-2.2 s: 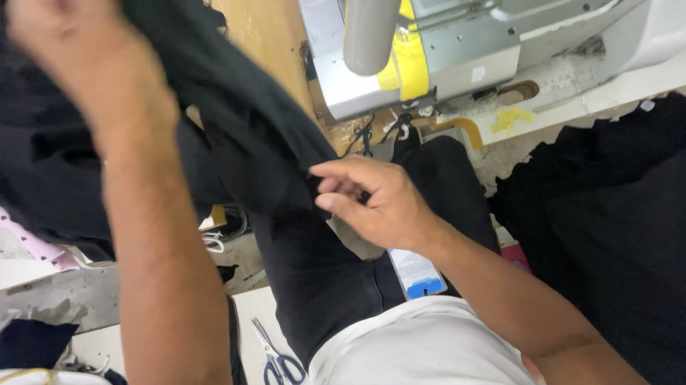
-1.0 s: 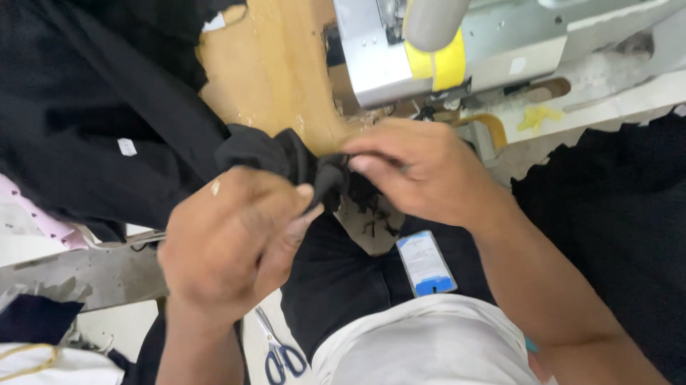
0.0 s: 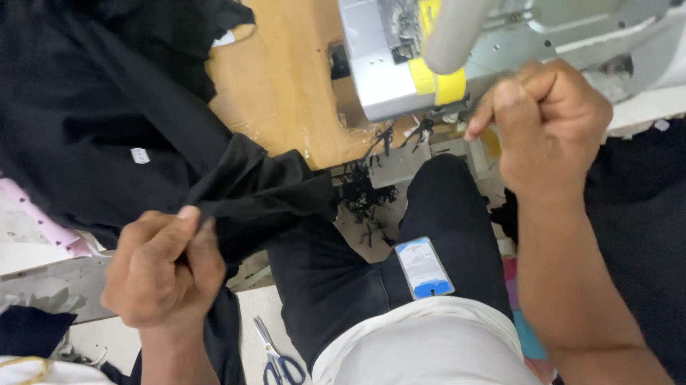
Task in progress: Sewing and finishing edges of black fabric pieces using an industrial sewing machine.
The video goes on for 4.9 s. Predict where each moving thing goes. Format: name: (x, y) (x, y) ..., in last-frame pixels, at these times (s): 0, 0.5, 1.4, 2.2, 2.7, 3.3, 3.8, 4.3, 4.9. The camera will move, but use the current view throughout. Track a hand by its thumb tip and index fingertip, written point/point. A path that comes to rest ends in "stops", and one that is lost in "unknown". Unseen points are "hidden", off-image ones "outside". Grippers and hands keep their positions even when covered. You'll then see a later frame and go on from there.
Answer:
black long-sleeved garment: (257, 192) (330, 166) (358, 105) (353, 95) (354, 105) (292, 109) (272, 85) stops
left hand: (203, 211)/(197, 216) (311, 178)/(306, 178) (305, 45)/(300, 41) (305, 50)/(301, 50) (295, 60)/(283, 53) (235, 38)/(185, 4) (384, 30)/(401, 3) (390, 36)/(373, 43) (389, 18)/(355, 46)
right hand: (497, 83)/(502, 110) (415, 142)/(411, 133) (428, 93)/(433, 98) (411, 104)/(417, 112) (406, 105)/(408, 105) (403, 152)/(410, 137) (427, 164)/(429, 151) (432, 167)/(436, 155) (436, 171)/(441, 160)

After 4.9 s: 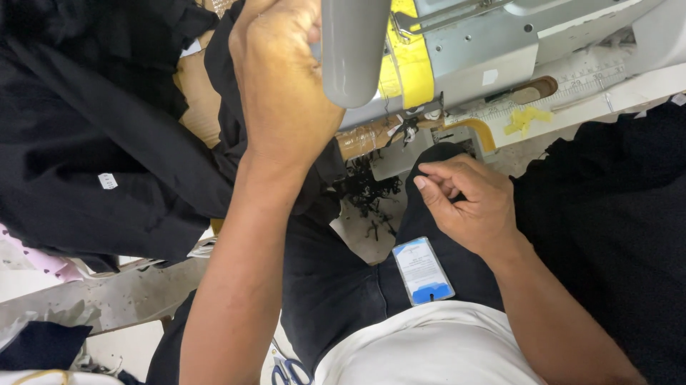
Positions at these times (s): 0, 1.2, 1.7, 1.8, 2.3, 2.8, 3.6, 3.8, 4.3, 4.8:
small hinged metal side cover: (306, 26) (306, 26) (306, 26) (299, 23) (312, 44) (272, 66) (292, 75) stops
left hand: (335, 30)/(295, 67) outside/(281, 384) (269, 52)/(274, 33) (314, 27)/(331, 21) (288, 42)/(321, 22) (283, 44)/(269, 17) (310, 22)/(314, 33) (310, 23)/(317, 31) (257, 4)/(265, 9) (265, 20)/(269, 28)
right hand: (419, 181)/(423, 168) (383, 204)/(380, 188) (430, 173)/(433, 164) (429, 172)/(431, 163) (427, 168)/(429, 160) (424, 168)/(426, 163) (441, 162)/(444, 168) (441, 164)/(440, 171) (431, 158)/(432, 159) (422, 156)/(426, 149)

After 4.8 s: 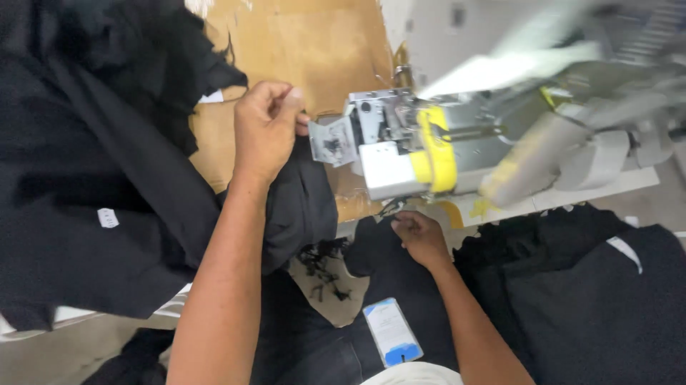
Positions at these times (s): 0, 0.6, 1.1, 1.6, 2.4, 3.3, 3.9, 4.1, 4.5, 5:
large metal front cover with yellow tape: (472, 155) (472, 155) (472, 155) (472, 155) (476, 237) (447, 232) stops
small grey inner guard plate: hidden hidden hidden hidden (450, 115) (447, 113) (525, 134) stops
left hand: (297, 91)/(298, 98) (321, 160)/(303, 137) (340, 193)/(323, 165) (367, 210)/(359, 197) (388, 259)/(390, 253) (264, 212)/(251, 202) (338, 194)/(324, 173) (397, 158)/(389, 120) (404, 150)/(405, 149) (257, 224)/(281, 238)
right hand: (395, 224)/(395, 218) (555, 174)/(565, 148) (546, 110)/(568, 135) (555, 160)/(559, 142) (519, 226)/(527, 225) (453, 115)/(450, 134) (499, 240)/(497, 246) (464, 257)/(459, 250) (510, 294)/(503, 288) (490, 318)/(484, 300)

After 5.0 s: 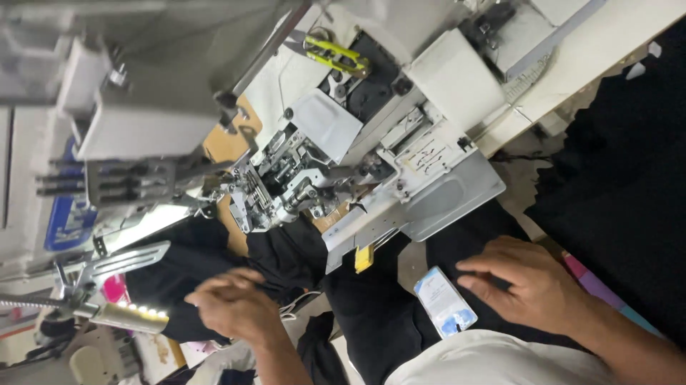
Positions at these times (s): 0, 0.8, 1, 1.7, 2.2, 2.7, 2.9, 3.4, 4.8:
metal tweezers: hidden hidden hidden (379, 368) (329, 371) (375, 337) (352, 288) (294, 162) (285, 179)
left hand: (217, 285)/(235, 286) (373, 297)/(368, 284) (351, 324)/(350, 314) (366, 370)/(353, 369) (334, 370)/(331, 369) (389, 378)/(392, 379) (396, 326)/(396, 341) (360, 322)/(347, 310) (360, 318)/(355, 310)
right hand: (462, 284)/(458, 264) (441, 197)/(453, 189) (445, 173)/(449, 167) (453, 140)/(464, 133) (404, 270)/(403, 258) (358, 336)/(355, 319) (387, 268)/(370, 229) (305, 156)/(311, 160) (284, 177)/(299, 172)

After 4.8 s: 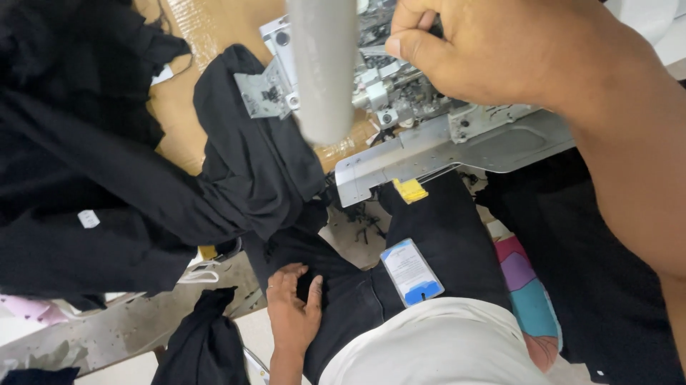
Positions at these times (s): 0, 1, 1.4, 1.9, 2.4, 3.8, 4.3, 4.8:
metal tweezers: (381, 49) (351, 201) (338, 267) (207, 169) hidden (254, 87) (258, 84) hidden
left hand: (317, 279)/(306, 272) (317, 281)/(306, 269) (342, 290)/(364, 250) (194, 183)/(185, 191) (232, 90)/(260, 138) (261, 80)/(227, 134) (210, 86)/(243, 131) (288, 95)/(299, 103)
right hand: (399, 39)/(403, 49) (440, 49)/(481, 72) (336, 279)/(339, 275) (375, 271)/(370, 256) (417, 219)/(416, 217) (423, 200)/(423, 194) (420, 201)/(417, 197) (429, 198)/(438, 206)

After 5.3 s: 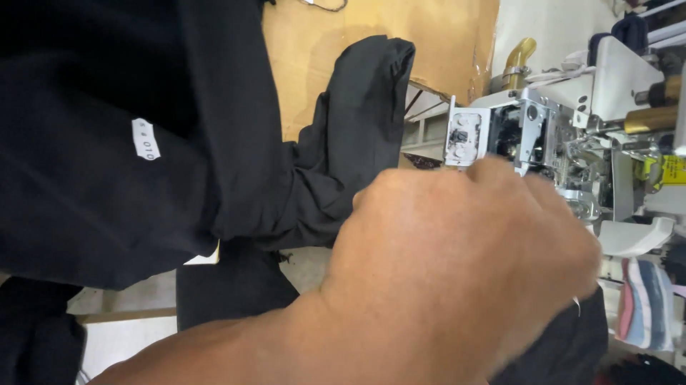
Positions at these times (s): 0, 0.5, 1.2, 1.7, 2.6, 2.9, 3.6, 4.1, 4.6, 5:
black long-sleeved garment: (348, 139) (348, 139) (348, 139) (348, 139) (348, 139) (343, 144) (472, 219) (478, 247) (492, 277) (517, 266)
metal tweezers: hidden hidden hidden hidden (519, 317) (489, 371) (595, 277) (595, 248) (641, 272) (641, 246)
left hand: (453, 254)/(475, 245) (413, 197)/(453, 195) (515, 158)/(543, 189) (497, 301)/(472, 312) (423, 222)/(410, 214) (367, 53)/(372, 17) (522, 181)/(513, 167) (543, 262)/(538, 248) (574, 274)/(638, 242) (636, 289)/(659, 298)
right hand: (392, 266)/(398, 268) (393, 254)/(398, 249) (394, 262)/(400, 243) (407, 320)/(391, 309) (527, 332)/(502, 308) outside/(457, 345) (575, 253)/(584, 238) (574, 234)/(573, 204) (606, 285)/(580, 281) (610, 238)/(606, 249)

